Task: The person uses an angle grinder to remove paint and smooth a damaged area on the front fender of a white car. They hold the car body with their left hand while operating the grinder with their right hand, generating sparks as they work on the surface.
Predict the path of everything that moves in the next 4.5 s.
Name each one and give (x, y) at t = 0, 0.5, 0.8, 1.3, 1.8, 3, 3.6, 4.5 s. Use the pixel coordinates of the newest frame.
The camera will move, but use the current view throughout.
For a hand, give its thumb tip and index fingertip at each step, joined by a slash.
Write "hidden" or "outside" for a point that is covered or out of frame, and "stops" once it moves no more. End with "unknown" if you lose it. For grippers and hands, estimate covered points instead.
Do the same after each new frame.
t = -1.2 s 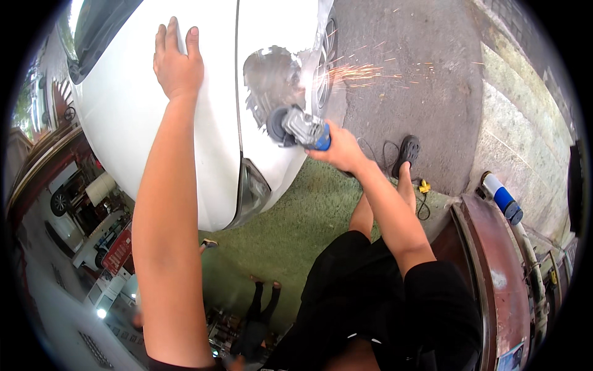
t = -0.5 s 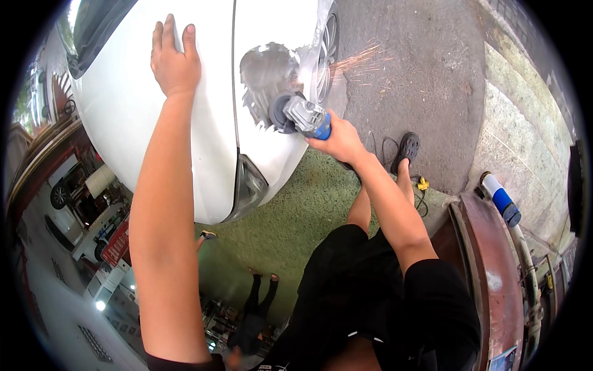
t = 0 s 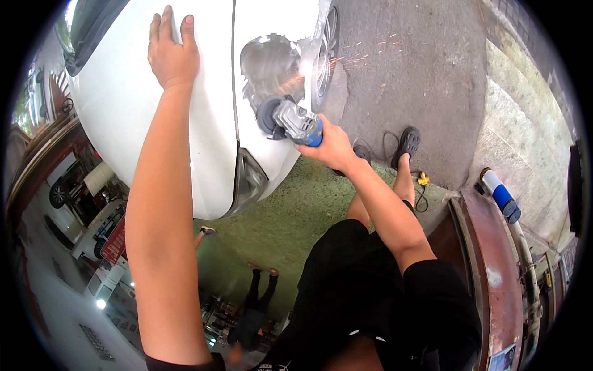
blue and silver corded angle grinder: (298, 124) (302, 131) (309, 124) (316, 121) (314, 127) (308, 151) (306, 151) (418, 158)
right hand: (297, 145)/(310, 120) (305, 152)/(316, 127) (310, 147)/(322, 125) (322, 143)/(332, 120) (322, 147)/(330, 125) (296, 154)/(307, 142) (293, 156)/(304, 142) (418, 152)/(411, 153)

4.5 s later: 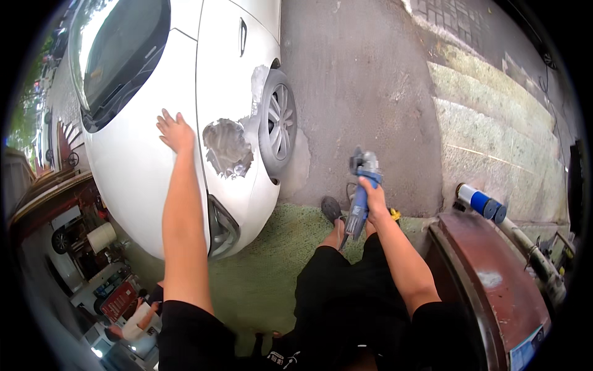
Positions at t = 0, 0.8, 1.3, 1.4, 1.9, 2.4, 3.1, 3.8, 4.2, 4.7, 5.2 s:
blue and silver corded angle grinder: (364, 185) (466, 168) (470, 123) (468, 113) (442, 74) (419, 82) (395, 107) (382, 290) (397, 307) (384, 301) (377, 293)
left hand: (187, 111)/(171, 106) (454, 204)/(430, 200) (460, 167)/(437, 164) (460, 151)/(439, 155) (451, 99)/(437, 111) (441, 94)/(429, 110) (420, 182)/(415, 198) (392, 321)/(402, 308) (391, 333)/(393, 321) (404, 326)/(406, 322) (408, 341)/(408, 335)
right hand: (360, 179)/(360, 183) (484, 141)/(465, 137) (482, 96)/(462, 94) (480, 85)/(460, 86) (440, 53)/(424, 66) (406, 71)/(401, 91) (383, 107)/(388, 114) (377, 266)/(377, 266) (371, 229)/(363, 223) (313, 152)/(296, 160) (280, 184)/(274, 189)

